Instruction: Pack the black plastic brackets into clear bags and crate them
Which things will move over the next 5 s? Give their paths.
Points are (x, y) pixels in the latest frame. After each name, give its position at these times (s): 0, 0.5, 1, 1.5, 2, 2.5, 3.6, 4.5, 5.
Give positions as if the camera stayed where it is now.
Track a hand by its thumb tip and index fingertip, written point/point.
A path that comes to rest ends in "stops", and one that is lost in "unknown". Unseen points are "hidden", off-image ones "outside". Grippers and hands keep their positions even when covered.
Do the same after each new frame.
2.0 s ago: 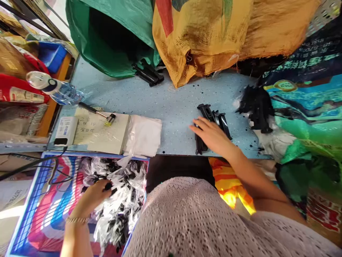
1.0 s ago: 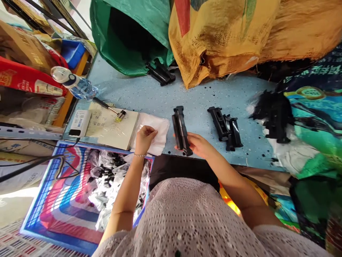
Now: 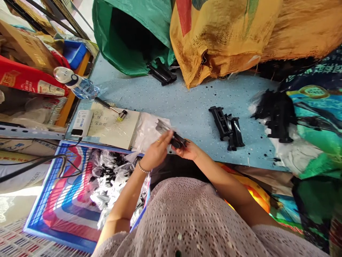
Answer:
black plastic bracket pair: (172, 136) (112, 182) hidden hidden hidden hidden hidden hidden hidden
black plastic bracket pair: (220, 123) (220, 123) (220, 123) (221, 123) (209, 120) (209, 120) (206, 126) (190, 125) hidden
clear plastic bag: (164, 129) (122, 174) hidden hidden hidden hidden hidden hidden hidden
clear plastic bag: hidden hidden hidden (179, 131) (175, 131) (177, 136) (180, 136) (189, 126) hidden
left hand: (163, 146)/(171, 132) (119, 184)/(121, 179) unknown
right hand: (173, 139)/(172, 143) (169, 143)/(165, 140) (166, 140)/(161, 126) (214, 118)/(206, 116) (178, 133)/(178, 136) (193, 127)/(192, 126) (208, 142)/(201, 142) (189, 139)/(184, 136) (229, 133)/(232, 125)

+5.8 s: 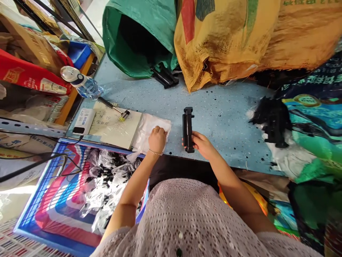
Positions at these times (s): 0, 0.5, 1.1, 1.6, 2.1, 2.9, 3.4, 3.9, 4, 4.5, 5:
black plastic bracket pair: (188, 130) (167, 123) (169, 126) (167, 140) (154, 146) hidden hidden hidden hidden hidden hidden
clear plastic bag: (161, 128) (156, 133) (156, 135) (157, 132) (154, 138) hidden hidden hidden hidden hidden hidden
left hand: (167, 133)/(165, 135) (159, 133)/(152, 131) (148, 133)/(152, 132) (149, 135)/(155, 124) (160, 163)/(166, 152) unknown
right hand: (188, 136)/(186, 136) (168, 128)/(165, 130) (170, 131)/(169, 134) (169, 145)/(168, 148) (170, 145)/(165, 142) (158, 144)/(153, 141) (154, 141)/(148, 138) (142, 149)/(138, 142) (143, 148)/(138, 140) (145, 143)/(141, 140) (187, 116)/(183, 114)

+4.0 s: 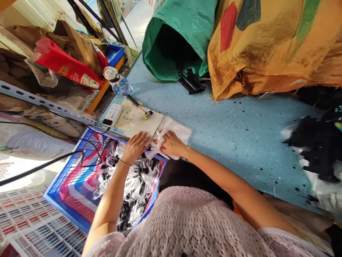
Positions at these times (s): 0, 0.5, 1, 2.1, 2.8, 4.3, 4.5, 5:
black plastic bracket pair: (188, 84) (188, 84) (188, 84) (211, 147) (224, 156) (245, 156) stops
black plastic bracket pair: (195, 81) (195, 81) (195, 81) (195, 81) (189, 107) (229, 151) stops
black plastic bracket pair: hidden hidden hidden hidden hidden hidden (251, 89) (225, 135)
left hand: (147, 147)/(152, 138) (146, 147)/(151, 138) (179, 96)/(190, 86) (221, 143)/(218, 127) (220, 136)/(217, 136) (215, 140)/(216, 136) (216, 136)/(217, 133) (217, 132)/(213, 123)
right hand: (160, 149)/(156, 140) (163, 145)/(160, 140) (209, 124)/(205, 121) (222, 133)/(221, 135) (197, 111)/(198, 111) unknown

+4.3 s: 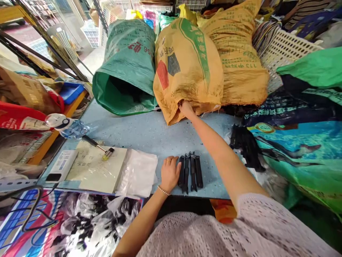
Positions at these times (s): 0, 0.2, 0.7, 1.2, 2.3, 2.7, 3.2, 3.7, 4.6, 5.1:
black plastic bracket pair: hidden (187, 118) (177, 170) hidden (200, 179) stops
black plastic bracket pair: hidden hidden hidden hidden hidden hidden (152, 118) (152, 147) (176, 173) (185, 183)
black plastic bracket pair: hidden hidden hidden hidden hidden hidden (150, 122) (140, 144) stops
left hand: (179, 163)/(179, 158) (177, 160)/(178, 155) (173, 159)/(169, 150) unknown

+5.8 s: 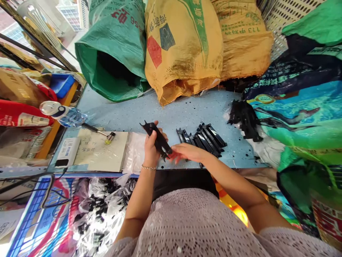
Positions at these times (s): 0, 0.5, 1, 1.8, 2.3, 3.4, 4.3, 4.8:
black plastic bracket pair: (215, 136) (215, 136) (216, 127) (216, 123) stops
black plastic bracket pair: (206, 141) (206, 141) (204, 137) (209, 130) stops
black plastic bracket pair: (157, 140) (164, 145) (182, 140) (173, 146) (174, 137) (195, 144) (144, 194) hidden
clear plastic bag: hidden hidden hidden (146, 148) (164, 148) (174, 142) (150, 182) hidden
left hand: (155, 131)/(157, 122) (163, 134)/(164, 135) (181, 133)/(178, 132) (151, 159)/(150, 157) (168, 151)/(164, 152) (162, 145)/(167, 135) (141, 205)/(149, 193) (107, 211)/(100, 223)
right hand: (171, 143)/(169, 152) (169, 152)/(174, 155) (206, 136)/(206, 129) (177, 158)/(174, 155) (181, 147)/(175, 147) (202, 157)/(190, 158) (180, 160)/(174, 152) (191, 140)/(190, 137)

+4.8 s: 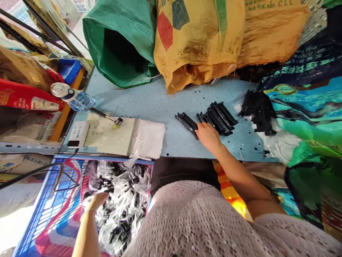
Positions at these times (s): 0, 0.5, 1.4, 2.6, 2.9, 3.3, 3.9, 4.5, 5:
black plastic bracket pair: (206, 121) (206, 121) (206, 121) (206, 126) (195, 125) (160, 127) (179, 131) (177, 139) (170, 140)
black plastic bracket pair: (188, 124) (177, 128) (160, 145) hidden hidden hidden hidden hidden hidden
clear plastic bag: hidden hidden hidden hidden (155, 131) (153, 140) (166, 140) (171, 134) (164, 130)
left hand: (115, 189)/(109, 199) (157, 135)/(157, 137) (142, 140)/(146, 126) unknown
right hand: (198, 130)/(197, 127) (181, 137)/(179, 134) (170, 150)/(167, 154) (213, 134)/(215, 128) (199, 133)/(196, 130) (167, 136)/(164, 137) (183, 140)/(183, 140) (180, 149)/(178, 149) (177, 148)/(172, 144)

